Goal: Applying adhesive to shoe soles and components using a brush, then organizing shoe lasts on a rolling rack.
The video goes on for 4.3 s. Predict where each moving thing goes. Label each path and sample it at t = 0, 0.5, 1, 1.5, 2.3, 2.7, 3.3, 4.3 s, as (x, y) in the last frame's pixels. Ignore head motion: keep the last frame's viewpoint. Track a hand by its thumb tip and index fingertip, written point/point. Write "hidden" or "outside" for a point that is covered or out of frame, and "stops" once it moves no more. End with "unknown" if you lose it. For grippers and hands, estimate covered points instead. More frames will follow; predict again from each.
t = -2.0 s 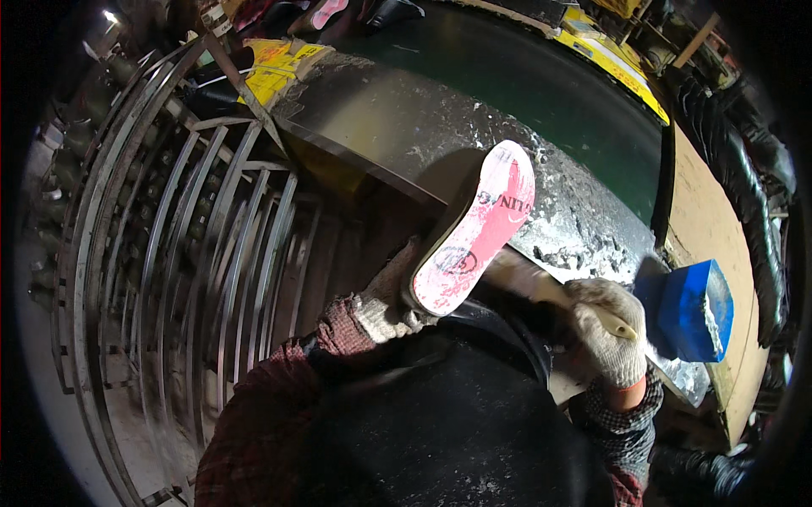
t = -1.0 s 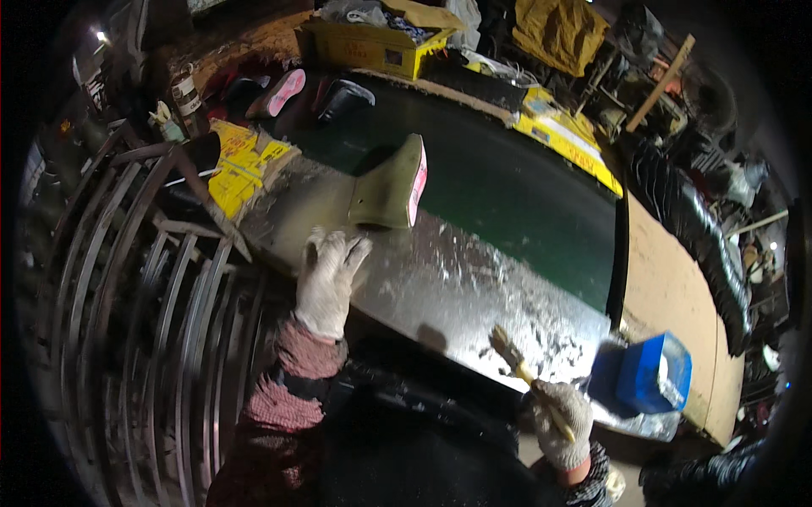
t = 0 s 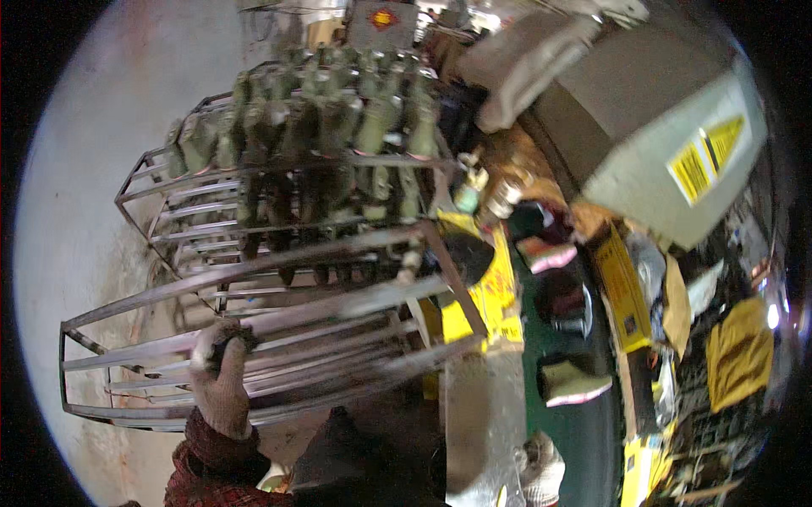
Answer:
empty metal rolling rack: (273, 336) (237, 340) (224, 390) (177, 451) hidden hidden hidden hidden
rolling rack loaded with green shoe lasts: (304, 196) (304, 196) (304, 196) (304, 196) (304, 196) (304, 196) (304, 196) (254, 166)
white work glove: (221, 374) (164, 420) (192, 481) (183, 502) (149, 481) hidden (90, 466) (114, 206)
left hand: (237, 344)/(240, 330) (183, 391)/(178, 408) (210, 452)/(207, 477) (165, 470)/(172, 483) (121, 447)/(143, 484) unknown
right hand: (520, 451)/(542, 431) (455, 303)/(464, 290) (416, 282)/(421, 260) (266, 248)/(268, 222) (117, 347)/(118, 354) (115, 391)/(118, 396) (105, 390)/(109, 378) (372, 151)/(375, 157)

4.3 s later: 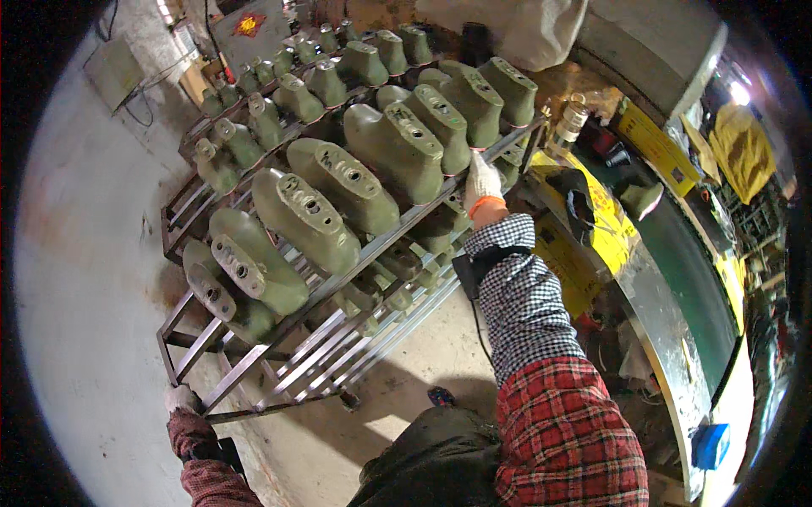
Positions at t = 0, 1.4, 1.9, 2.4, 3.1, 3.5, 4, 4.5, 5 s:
rolling rack loaded with green shoe lasts: (362, 241) (485, 306) stops
white work glove: (183, 401) (508, 433) (565, 390) (587, 372) (643, 331) (656, 290) (662, 286) stops
clear water bottle with flip lid: (570, 124) (570, 124) (570, 124) (570, 124) (570, 124) (570, 124) (570, 124) (570, 133) (677, 218)
left hand: (182, 385)/(178, 384) (553, 437)/(565, 436) (611, 399)/(615, 395) (632, 384)/(641, 365) (671, 323)/(654, 313) (654, 295)/(657, 270) (628, 319)/(629, 298) (630, 315)/(628, 300) (637, 299)/(634, 288)
right hand: (475, 147)/(466, 150) (622, 415)/(603, 404) outside (696, 466)/(685, 465) (686, 300)/(680, 296) (667, 319)/(665, 318) (586, 179)/(597, 155) (556, 155)/(567, 133) (655, 254)/(652, 219)

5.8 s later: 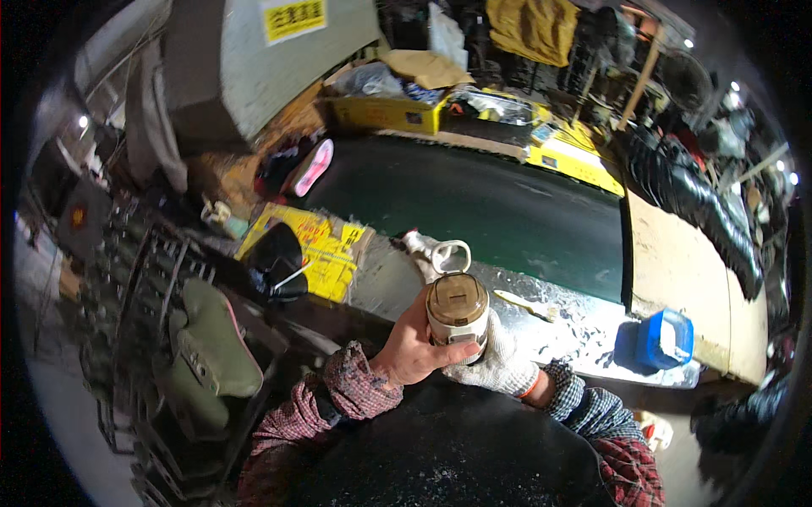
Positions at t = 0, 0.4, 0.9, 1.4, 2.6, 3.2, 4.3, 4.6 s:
clear water bottle with flip lid: (457, 317) (483, 301) (483, 304) (587, 369) (610, 388) (589, 372) (586, 381) (585, 389)
left hand: (474, 353)/(464, 293) (497, 332)/(492, 274) (497, 349)/(489, 274) (576, 400)/(604, 364) (608, 447)/(636, 415) (594, 434)/(615, 402) (587, 428)/(621, 396) (601, 446)/(626, 408)
right hand: (450, 364)/(458, 308) (464, 353)/(481, 292) (466, 352)/(474, 292) (528, 356)/(513, 327) (543, 382)/(533, 342) (540, 379)/(534, 342) (536, 394)/(530, 354) (533, 391)/(527, 353)

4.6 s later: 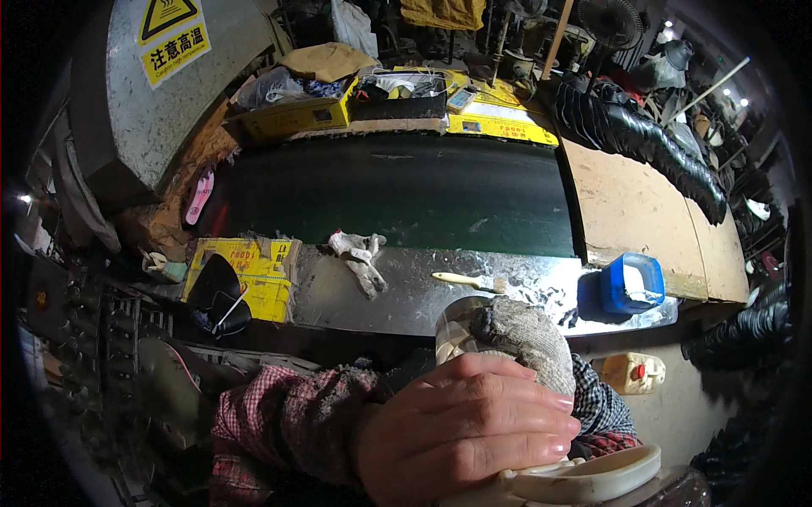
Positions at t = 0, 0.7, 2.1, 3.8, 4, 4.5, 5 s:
clear water bottle with flip lid: (510, 403) (516, 400) (506, 392) (517, 394) (516, 393) (508, 386) (503, 384)
left hand: (524, 483)/(558, 433) (529, 474)/(547, 438) (515, 463)/(529, 435) (550, 453)/(566, 405) (544, 461)/(562, 416) (519, 454)/(540, 414) (505, 465)/(539, 402)
right hand: (476, 389)/(457, 351) (481, 382)/(460, 349) (479, 364)/(454, 338) (479, 366)/(453, 341) (483, 365)/(456, 342) (479, 363)/(452, 335) (473, 363)/(449, 332)

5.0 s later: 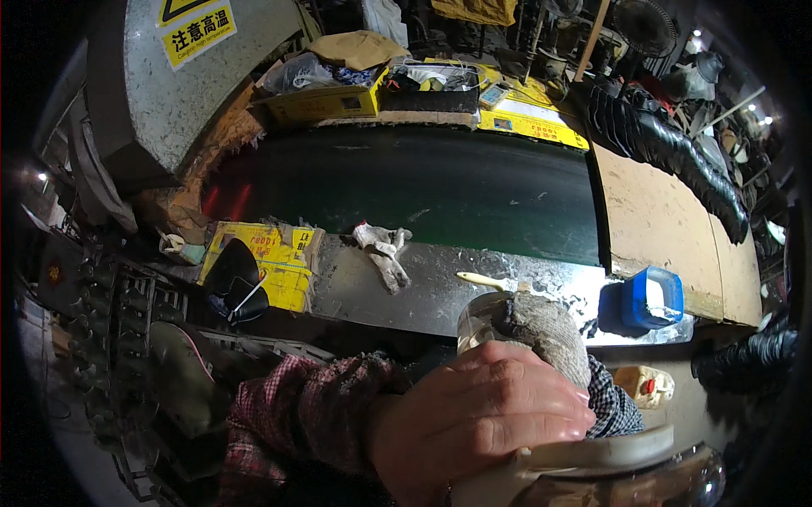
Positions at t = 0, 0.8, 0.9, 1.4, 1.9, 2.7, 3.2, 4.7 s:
clear water bottle with flip lid: (528, 404) (521, 405) (519, 410) (526, 414) (540, 419) (541, 430) (533, 435) (525, 428)
left hand: (525, 490)/(568, 435) outside/(579, 444) outside/(563, 434) (521, 503)/(569, 457) (520, 475)/(550, 449) outside/(628, 447) outside/(579, 476) (516, 500)/(548, 457)
right hand: (495, 376)/(473, 342) (484, 368)/(462, 343) (493, 386)/(469, 352) (494, 382)/(467, 354) (501, 388)/(480, 356) (501, 394)/(482, 362) (499, 401)/(473, 368) (489, 386)/(471, 353)

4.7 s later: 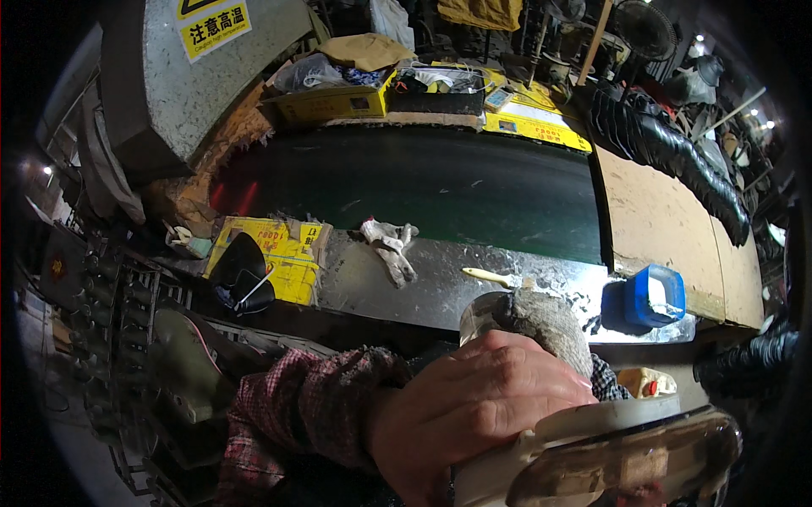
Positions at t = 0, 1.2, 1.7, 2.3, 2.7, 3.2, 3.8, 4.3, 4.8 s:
left hand: (533, 466)/(565, 413) (546, 467)/(595, 421) (523, 493)/(575, 426) (545, 466)/(572, 415) (546, 505)/(579, 471) (485, 494)/(558, 410) (505, 503)/(570, 429) (536, 473)/(566, 433) (512, 495)/(555, 459)
right hand: (498, 368)/(480, 335) (505, 370)/(477, 343) (506, 375)/(477, 347) (498, 373)/(477, 337) (495, 367)/(470, 338) (492, 369)/(467, 338) (495, 379)/(474, 346) (509, 355)/(474, 338) (501, 384)/(480, 348)

